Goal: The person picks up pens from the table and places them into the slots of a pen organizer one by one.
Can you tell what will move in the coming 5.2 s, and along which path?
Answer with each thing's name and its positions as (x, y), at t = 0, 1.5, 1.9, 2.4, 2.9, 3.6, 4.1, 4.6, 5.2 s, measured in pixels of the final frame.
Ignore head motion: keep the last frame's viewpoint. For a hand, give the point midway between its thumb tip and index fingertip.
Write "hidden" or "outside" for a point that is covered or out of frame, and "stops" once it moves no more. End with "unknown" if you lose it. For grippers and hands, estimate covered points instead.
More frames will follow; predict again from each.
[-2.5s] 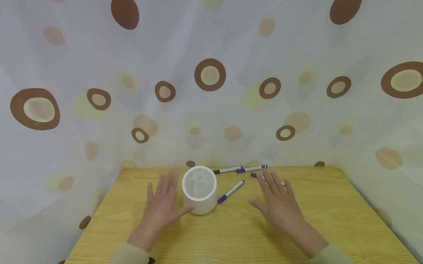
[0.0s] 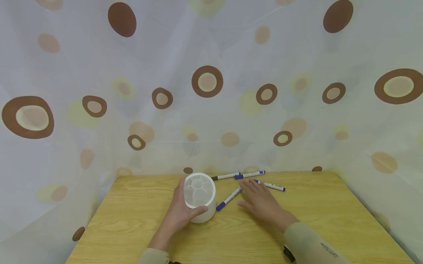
white marker with blue cap: (230, 198) (240, 204) (242, 202) (246, 192) (243, 179) (227, 162) (211, 166) (204, 171) (200, 177)
right hand: (243, 189) (254, 194) (258, 195) (258, 185) (254, 168) (241, 153) (223, 157) (213, 160) (208, 165)

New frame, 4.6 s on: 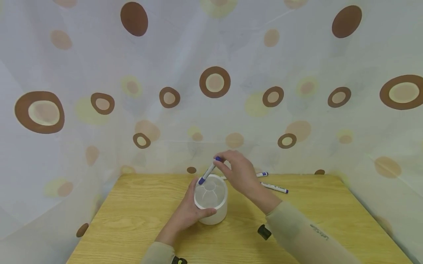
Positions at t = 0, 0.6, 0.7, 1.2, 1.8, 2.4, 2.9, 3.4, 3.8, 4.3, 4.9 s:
white marker with blue cap: (210, 171) (206, 177) (205, 177) (206, 177) (204, 176) (196, 185) stops
right hand: (219, 160) (213, 165) (213, 166) (214, 165) (210, 166) (218, 163) (236, 164) (245, 168) (245, 172) (242, 175) (244, 180)

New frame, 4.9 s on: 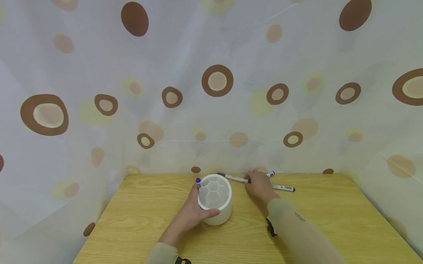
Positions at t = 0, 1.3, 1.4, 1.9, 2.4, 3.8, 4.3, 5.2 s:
white marker with black cap: (235, 178) (239, 168) (239, 167) (236, 164) (231, 168) (212, 176) stops
right hand: (249, 180) (253, 165) (253, 164) (253, 162) (248, 164) (239, 163) (251, 164) (275, 174)

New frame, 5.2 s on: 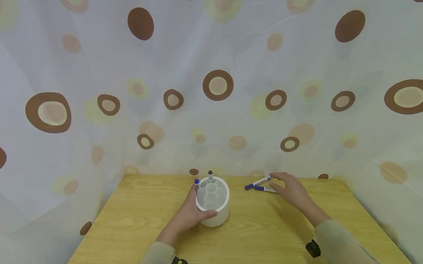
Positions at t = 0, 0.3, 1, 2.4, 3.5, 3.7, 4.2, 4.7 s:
white marker with blue cap: (269, 190) (269, 190) (269, 190) (273, 190) (275, 190) (275, 188) (269, 183) (260, 176)
right hand: (272, 177) (279, 181) (290, 185) (290, 191) (291, 188) (290, 185) (284, 176) (275, 169)

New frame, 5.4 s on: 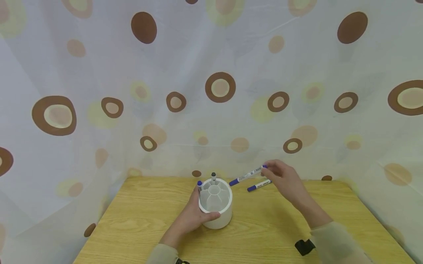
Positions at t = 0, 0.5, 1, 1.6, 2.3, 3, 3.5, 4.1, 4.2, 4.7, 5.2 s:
white marker with blue cap: (249, 175) (239, 178) (235, 180) (225, 184) stops
right hand: (265, 167) (254, 169) (246, 172) (241, 173) (255, 175) (265, 178) (267, 179) (267, 180) (267, 180) (267, 182) (275, 186)

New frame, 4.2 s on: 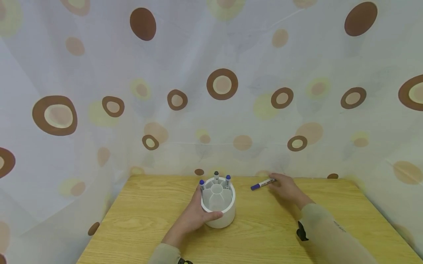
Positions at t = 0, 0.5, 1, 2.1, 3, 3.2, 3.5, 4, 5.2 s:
white marker with blue cap: (264, 183) (261, 179) (263, 182) (262, 181) (254, 184) (250, 187) (247, 193) hidden (232, 198)
right hand: (271, 179) (271, 181) (279, 185) (281, 176) (276, 173) (275, 173) (274, 174) (267, 177) (247, 184)

